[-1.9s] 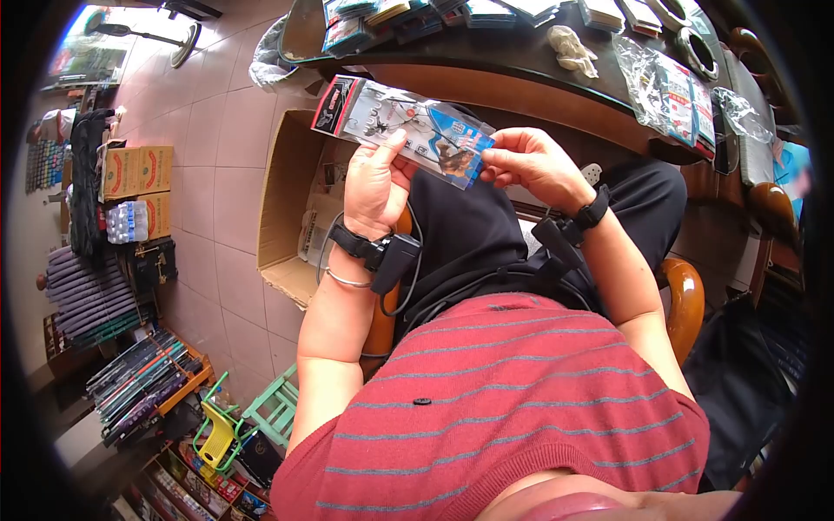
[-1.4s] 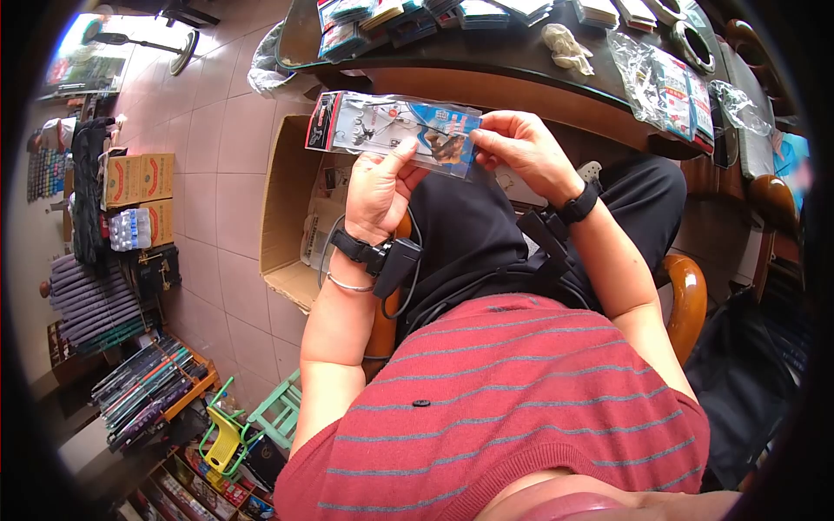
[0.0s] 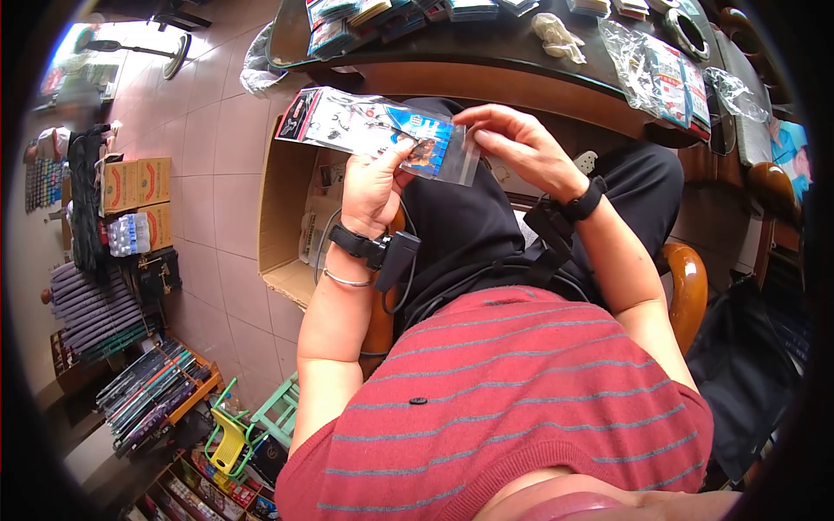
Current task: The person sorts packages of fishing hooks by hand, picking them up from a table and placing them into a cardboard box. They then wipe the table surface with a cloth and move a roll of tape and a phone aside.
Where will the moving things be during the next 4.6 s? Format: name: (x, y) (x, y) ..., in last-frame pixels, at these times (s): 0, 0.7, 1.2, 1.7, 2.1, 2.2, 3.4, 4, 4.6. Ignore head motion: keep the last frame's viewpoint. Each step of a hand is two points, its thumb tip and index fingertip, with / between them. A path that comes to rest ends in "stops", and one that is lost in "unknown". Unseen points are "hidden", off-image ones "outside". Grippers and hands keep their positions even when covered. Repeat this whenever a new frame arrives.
clear fishing hook packet with black and red header: (375, 134) (381, 124) (387, 119) (383, 113) (382, 111) (382, 111) (401, 116) (423, 85) (345, 170)
left hand: (408, 142)/(406, 126) (439, 165)/(439, 148) (445, 166)/(436, 132) (439, 160)/(430, 133) (441, 159)/(432, 135) (441, 159)/(432, 134) (443, 168)/(443, 143) (419, 198)/(412, 170) (355, 206)/(350, 185)
right hand: (476, 140)/(459, 121) (456, 157)/(457, 147) (455, 144)/(460, 106) (462, 137)/(464, 120) (464, 131)/(465, 115) (463, 130)/(465, 118) (464, 134)/(456, 119) (430, 103)/(424, 102) (329, 152)/(328, 154)

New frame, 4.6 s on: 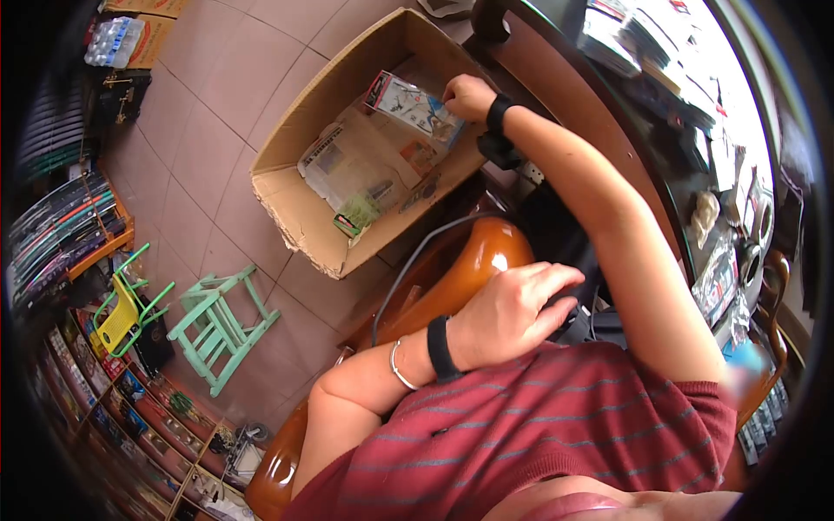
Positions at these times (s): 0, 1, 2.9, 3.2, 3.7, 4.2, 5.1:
clear fishing hook packet with black and red header: (414, 109) (448, 96) stops
banded bundle of white and pale blue hook packets: hidden hidden hidden (661, 28) (672, 29) (666, 18) (391, 119)
left hand: (569, 304)/(578, 277) (544, 254)/(548, 236) (422, 100)/(418, 97) (431, 39)/(426, 39) (680, 70)/outside (668, 64)/outside (413, 129)/(376, 130)
right hand: (450, 105)/(444, 103) (540, 97)/(529, 85) (590, 208)/(583, 184) (596, 210)/(594, 192) unknown

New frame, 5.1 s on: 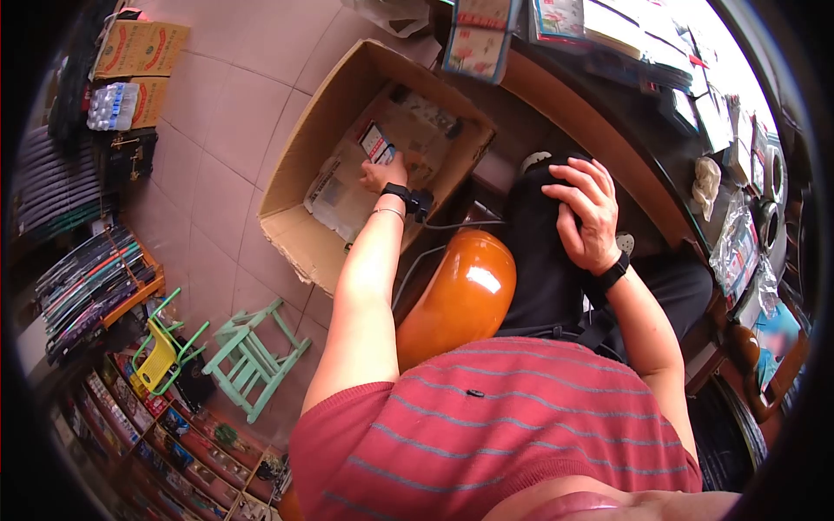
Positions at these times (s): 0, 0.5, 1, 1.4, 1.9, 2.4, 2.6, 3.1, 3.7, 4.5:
banded bundle of white and pale blue hook packets: (378, 146) (376, 120) (405, 119) stops
banded bundle of pale hook packets with red headers: (478, 39) (478, 39) (478, 39) (478, 39) (456, 54) (445, 61) (446, 58) (419, 28) (359, 145) (385, 135)
left hand: (398, 153)/(365, 160) (399, 128)/(364, 131) (418, 112)/(407, 107) (511, 81)/(512, 67) (488, 85)/(474, 83) (480, 64)/(467, 66) (475, 52)/(462, 57) (414, 40)/(406, 42) (370, 159)/(357, 155) (418, 141)/(389, 156)
right hand: (568, 207)/(552, 191) (564, 205)/(544, 184) (568, 195)/(555, 174) (583, 161)/(574, 137) (589, 158)/(577, 135) (591, 149)/(575, 132) (591, 148)/(576, 131) (595, 162)/(580, 142) (588, 160)/(569, 142) (582, 155)/(565, 141)

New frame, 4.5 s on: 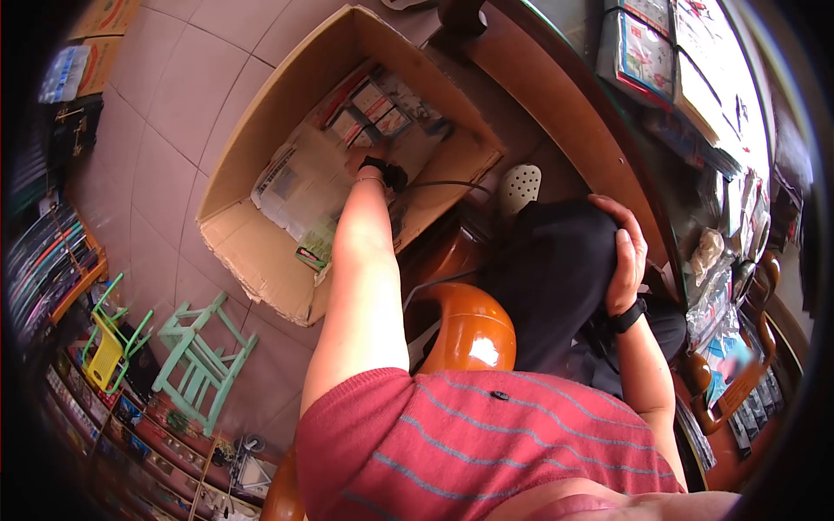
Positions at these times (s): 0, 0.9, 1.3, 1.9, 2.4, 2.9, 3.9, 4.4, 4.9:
banded bundle of pale hook packets with red headers: (356, 128) hidden hidden hidden (351, 103) hidden hidden hidden hidden
banded bundle of cream and white hook packets: (700, 78) (700, 78) (704, 55) outside (349, 131) (363, 104) hidden hidden hidden
bundle of red and blue lotus-print hook packets: (645, 46) (645, 46) (645, 46) (645, 46) (645, 46) (645, 46) (635, 29) (646, 26) (311, 143)
left hand: (393, 136)/(354, 148) (718, 116)/(667, 25) (702, 110)/(672, 56) (559, 16)/outside (346, 147)/(350, 143) (373, 130)/(373, 130) (623, 64)/(583, 40) (638, 50)/(614, 32) (308, 165)/(313, 162)
right hand: (620, 233)/(599, 204) (626, 246)/(615, 221) (635, 258)/(623, 233) (627, 252)/(616, 231) (626, 244)/(609, 219) (623, 238)/(606, 213) unknown

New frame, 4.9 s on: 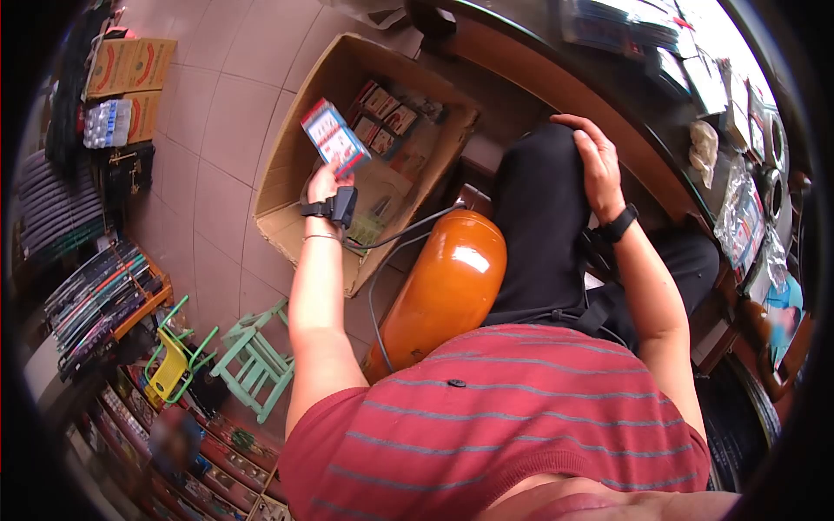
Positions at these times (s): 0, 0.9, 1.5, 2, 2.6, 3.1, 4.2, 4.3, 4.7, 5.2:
bundle of red and blue lotus-print hook packets: (335, 138) (371, 136) (371, 136) (371, 136) (371, 136) (371, 136) (371, 136) (371, 136) hidden hidden
thick bundle of blue-topped hook packets: outside outside outside outside outside (440, 7) (346, 182) stops
stack of clear hook packets with blue artwork: hidden hidden (599, 36) (599, 36) (599, 36) (599, 36) (599, 36) (599, 36) (599, 36) outside
left hand: (336, 155)/(340, 154) (349, 147)/(350, 148) outside outside (601, 9)/(578, 4) (414, 24)/(422, 22) (358, 195)/(356, 198) (347, 184)/(343, 186) (483, 29)/(483, 21) (583, 19)/(566, 6)
right hand: (578, 133)/(557, 121) (573, 131)/(554, 117) (584, 140)/(569, 125) (587, 142)/(571, 125) (586, 140)/(570, 125) (584, 138)/(568, 123) (567, 129)/(547, 117) (571, 131)/(553, 118) (576, 137)/(562, 120) (609, 76)/(622, 61)

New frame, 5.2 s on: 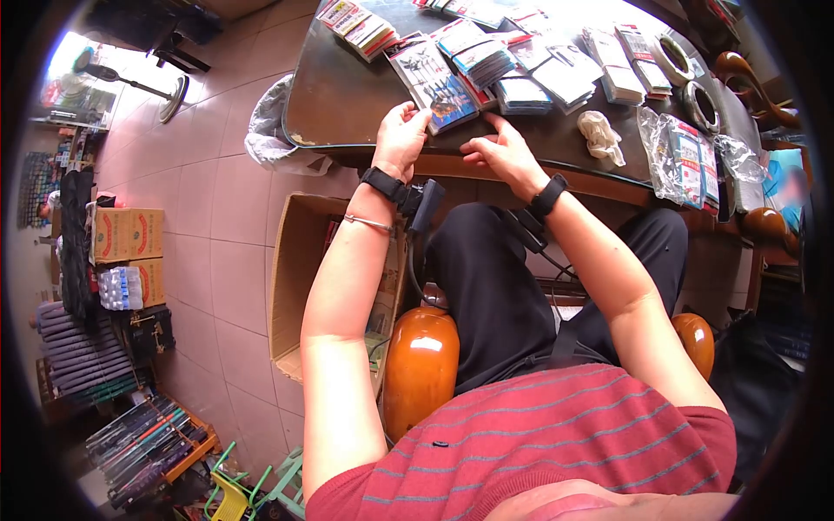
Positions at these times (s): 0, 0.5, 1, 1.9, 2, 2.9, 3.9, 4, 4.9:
stack of clear hook packets with blue artwork: (434, 83) (418, 111) (406, 127) (343, 277) (347, 275) hidden (354, 267) stops
thick bundle of blue hook packets with red headers: (474, 53) (474, 53) (474, 53) hidden hidden (471, 49) (306, 240) (311, 280) (346, 292)
left hand: (430, 110)/(420, 104) (420, 145)/(419, 150) (406, 162)/(423, 160) (356, 292)/(365, 290) (362, 288)/(368, 286) (450, 64)/(441, 74) (301, 250)/(305, 235) (307, 289)/(310, 279) (327, 301)/(330, 303)
right hand: (470, 144)/(485, 117) (456, 184)/(457, 155) (441, 190)/(438, 156) (441, 257)/(419, 242) (438, 258)/(417, 243) (448, 255)/(437, 239) (452, 251)/(436, 239) (449, 251)/(433, 241) (444, 253)/(428, 241)

